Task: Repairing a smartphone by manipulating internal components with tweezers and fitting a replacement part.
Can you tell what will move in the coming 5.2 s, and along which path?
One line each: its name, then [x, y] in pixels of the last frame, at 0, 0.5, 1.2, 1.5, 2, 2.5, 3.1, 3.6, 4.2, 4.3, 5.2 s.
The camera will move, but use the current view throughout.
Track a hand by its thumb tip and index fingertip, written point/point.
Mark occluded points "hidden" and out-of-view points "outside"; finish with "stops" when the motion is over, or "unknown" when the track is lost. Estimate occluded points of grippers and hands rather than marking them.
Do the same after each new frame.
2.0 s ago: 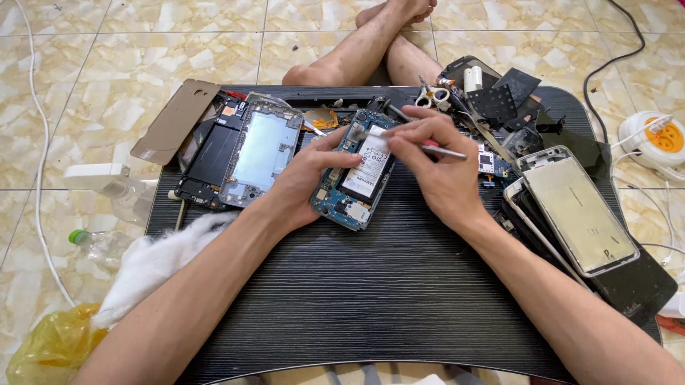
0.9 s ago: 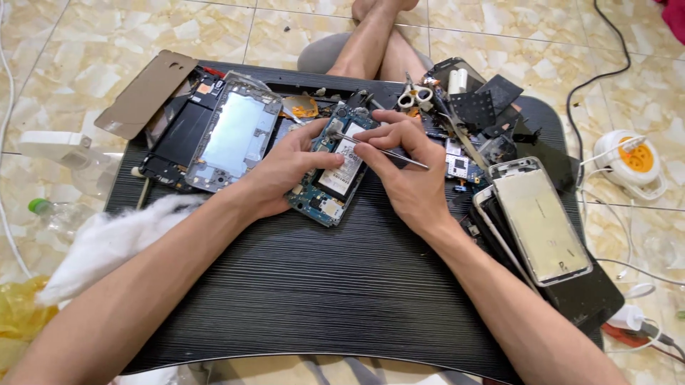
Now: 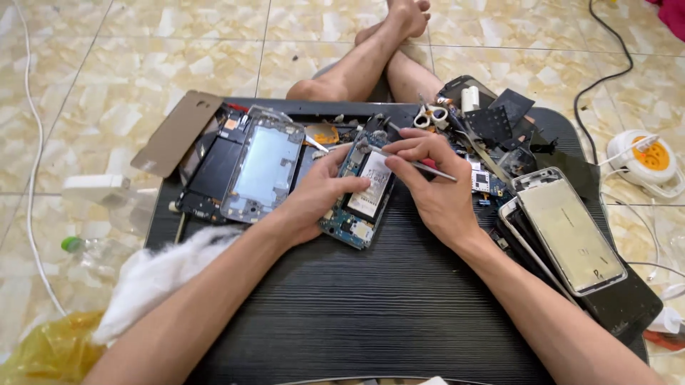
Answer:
opened smartphone with blue circuit board and white battery: [362, 189] [367, 192] [371, 185] [371, 184] [371, 182] [371, 174] stops
metal tweezers: [416, 164] [416, 170] [425, 163] [418, 166] [419, 164] [421, 163] [442, 153] [427, 163] [431, 158] [432, 156] [422, 163]
left hand: [376, 185]/[372, 149] [378, 187]/[377, 155] [378, 177]/[382, 150] [379, 175]/[382, 147] [379, 184]/[381, 146] [362, 185]/[374, 142] [357, 131]/[386, 135] [367, 135]/[379, 143] [362, 155]/[376, 142] [362, 155]/[377, 142] [365, 156]/[381, 139]
right hand: [385, 157]/[398, 159] [386, 166]/[400, 165] [392, 156]/[406, 160] [388, 163]/[402, 164] [387, 161]/[401, 163] [391, 157]/[406, 159] [413, 142]/[426, 149] [397, 156]/[410, 160] [403, 150]/[416, 157] [401, 148]/[415, 156] [394, 159]/[407, 152]

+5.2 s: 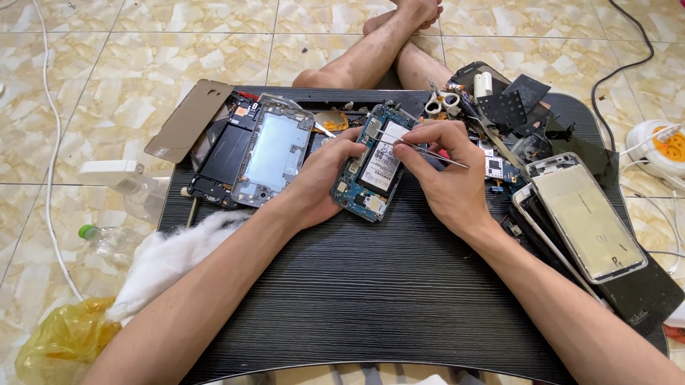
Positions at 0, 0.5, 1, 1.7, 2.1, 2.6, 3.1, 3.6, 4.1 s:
metal tweezers: [424, 151] [428, 149] [431, 143] [428, 147] [440, 136] stops
right hand: [395, 147]/[408, 140] [399, 144]/[411, 136] [403, 135]/[412, 135] [398, 140]/[408, 137] [415, 130]/[425, 123] [414, 129]/[428, 122] [419, 127]/[430, 121] stops

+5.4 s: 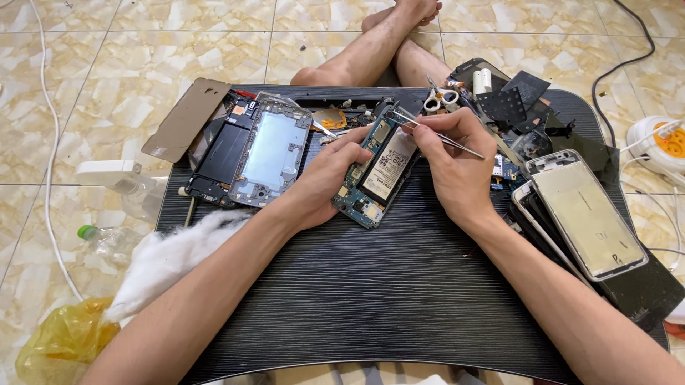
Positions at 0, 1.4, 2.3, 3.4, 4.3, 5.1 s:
opened smartphone with blue circuit board and white battery: [379, 166] [378, 163] [366, 151] [350, 132] [350, 135] [355, 138]
metal tweezers: [440, 136] [442, 132] [396, 165] [446, 136] [437, 141] [445, 134]
left hand: [367, 155]/[383, 127] [366, 150]/[380, 128] [315, 102]/[369, 109] [337, 110]/[369, 108] [360, 123]/[357, 110] [363, 132]/[363, 119]
right hand: [420, 125]/[426, 124] [422, 121]/[432, 118] [373, 163]/[376, 150] [426, 123]/[434, 123] [401, 137]/[405, 131] [416, 126]/[417, 128]

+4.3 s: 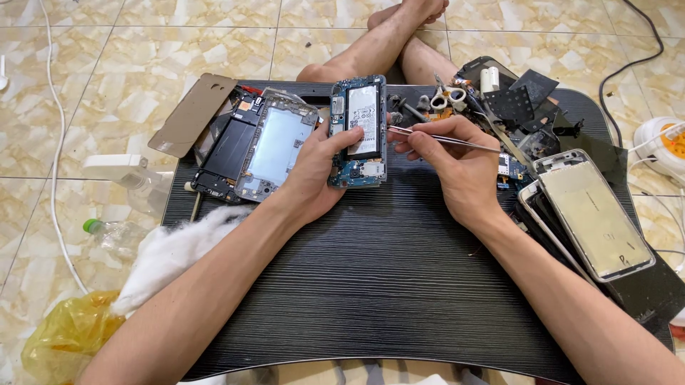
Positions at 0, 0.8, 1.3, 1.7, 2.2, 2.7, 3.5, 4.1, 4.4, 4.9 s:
opened smartphone with blue circuit board and white battery: [358, 132] [362, 135] [363, 134] [362, 132] [375, 146] stops
metal tweezers: [444, 139] [452, 132] [452, 130] [450, 130] [448, 129] [443, 136] [445, 135] [451, 127] stops
left hand: [368, 119]/[364, 106] [370, 128]/[369, 116] [373, 128]/[370, 118] [369, 129]/[361, 111] [383, 142]/[373, 105] [386, 136]/[386, 144] [387, 133]/[390, 141] [355, 115]/[353, 140] [345, 111]/[355, 114] [365, 114]/[379, 118]
right hand: [409, 134]/[412, 128] [424, 124]/[425, 126] [425, 123]/[426, 125] [423, 121]/[420, 125] [428, 119]/[421, 121] [419, 135]/[413, 131] [421, 134]/[415, 126] [437, 112]/[422, 118] [431, 115]/[417, 120] [432, 117]/[423, 114]

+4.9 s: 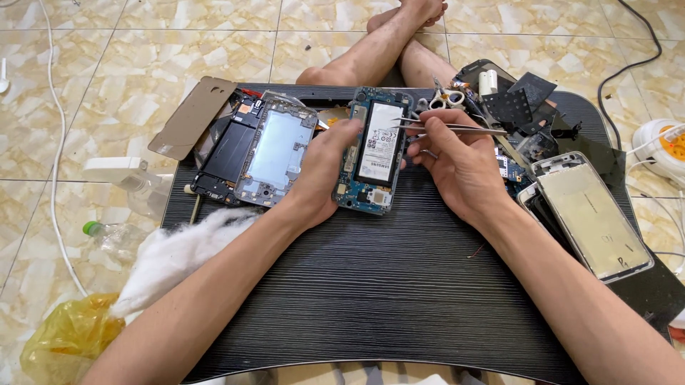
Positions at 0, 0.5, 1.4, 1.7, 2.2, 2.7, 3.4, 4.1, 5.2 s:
opened smartphone with blue circuit board and white battery: [371, 151] [372, 157] [373, 155] [375, 157] stops
metal tweezers: [448, 126] [456, 125] [457, 125] [456, 126] [439, 140] [446, 130] [443, 136] [444, 136] [437, 138]
left hand: [363, 117]/[377, 121] [398, 153]/[384, 135] [395, 148]/[383, 133] [391, 141]/[374, 97] [361, 125]/[362, 149] [359, 122]/[356, 101] [353, 119]/[368, 107] [374, 145]/[366, 110] [371, 139]/[362, 109]
right hand: [430, 119]/[421, 116] [443, 111]/[431, 112] [436, 115]/[429, 107] [436, 117]/[425, 108] [411, 143]/[402, 129] [423, 121]/[415, 115] [413, 129]/[417, 126] [412, 128]/[416, 127] [407, 133]/[412, 132]

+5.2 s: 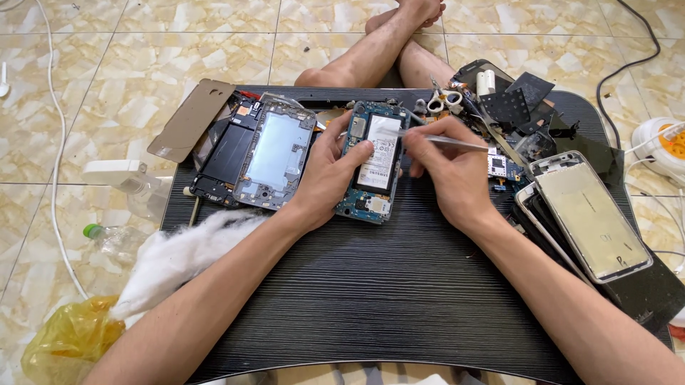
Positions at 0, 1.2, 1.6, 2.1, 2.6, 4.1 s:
opened smartphone with blue circuit board and white battery: [371, 161] [355, 139] [354, 140] [355, 139] [352, 136] [346, 132]
metal tweezers: [435, 139] [421, 151] [422, 151] [428, 147] [424, 148] [429, 146]
left hand: [369, 140]/[360, 111] [354, 129]/[340, 100] [352, 130]/[339, 102] [361, 141]/[341, 100] [362, 140]/[347, 105] [360, 140]/[344, 108]
right hand: [405, 133]/[410, 133] [392, 154]/[398, 150] [392, 156]/[397, 150] [401, 145]/[407, 149] [396, 149]/[400, 153] [405, 151]/[403, 146]

